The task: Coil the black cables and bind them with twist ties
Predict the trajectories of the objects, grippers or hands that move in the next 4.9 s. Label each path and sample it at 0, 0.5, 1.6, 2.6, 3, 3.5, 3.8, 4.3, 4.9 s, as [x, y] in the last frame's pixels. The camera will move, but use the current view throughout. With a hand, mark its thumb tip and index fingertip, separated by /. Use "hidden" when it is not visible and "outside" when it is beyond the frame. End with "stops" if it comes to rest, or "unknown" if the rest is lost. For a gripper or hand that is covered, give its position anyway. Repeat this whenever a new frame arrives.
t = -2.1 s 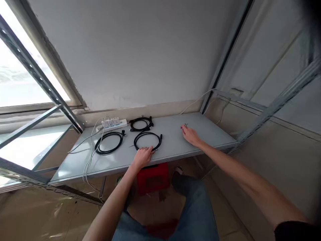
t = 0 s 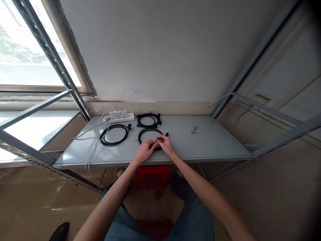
right hand: [154, 139]/[156, 140] [157, 137]/[158, 139] [156, 138]/[154, 136] [154, 140]/[155, 144] [159, 139]/[160, 142] [163, 141]/[158, 146] [165, 142]/[158, 146] [160, 144]/[161, 148] [160, 145]/[160, 147]

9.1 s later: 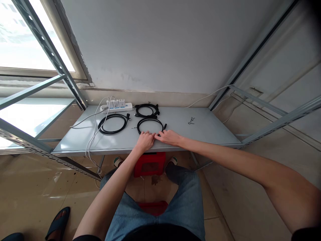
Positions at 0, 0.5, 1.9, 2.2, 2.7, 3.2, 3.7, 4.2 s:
coiled black cable: [150, 127] [150, 127] [152, 128] [153, 128] [150, 102] [150, 109] stops
coiled black cable: [113, 124] [113, 124] [113, 124] [113, 124] [113, 124] [113, 124] [115, 126] [143, 130]
left hand: [154, 137]/[155, 138] [155, 137]/[153, 140] [156, 138]/[152, 140] [158, 138]/[152, 142] [152, 110]/[147, 114] [147, 112]/[146, 109] [129, 128]/[127, 131] [161, 132]/[159, 123]
right hand: [163, 136]/[157, 135] [159, 136]/[162, 138] [208, 129]/[209, 128] stops

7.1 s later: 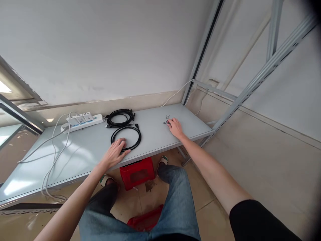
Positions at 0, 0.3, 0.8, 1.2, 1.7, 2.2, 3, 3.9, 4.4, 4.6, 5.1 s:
coiled black cable: [126, 139] [125, 138] [121, 140] [120, 138] [120, 138] [118, 139] [117, 139] [117, 140] [118, 139] stops
black twist tie: [166, 123] [165, 126] [155, 130] [146, 131] [138, 132] [126, 134] [128, 140] hidden hidden hidden hidden
right hand: [169, 124]/[167, 124] [168, 126]/[166, 127] [161, 131]/[157, 132] [150, 130]/[147, 131] [139, 131]/[138, 134] [125, 134]/[126, 137] [131, 140]/[130, 142] [136, 142]/[133, 144] [136, 145]/[132, 144] [133, 143]/[134, 144] [134, 141]/[135, 143]

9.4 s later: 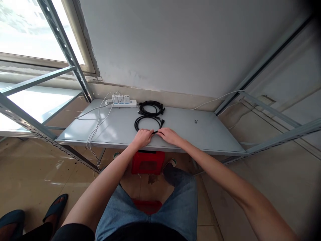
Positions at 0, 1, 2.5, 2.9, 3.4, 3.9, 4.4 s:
right hand: [157, 133]/[160, 136] [160, 134]/[159, 136] [162, 136]/[161, 138] [156, 131]/[158, 136] [162, 133]/[160, 134] [161, 135]/[160, 137] [190, 125]/[189, 125]

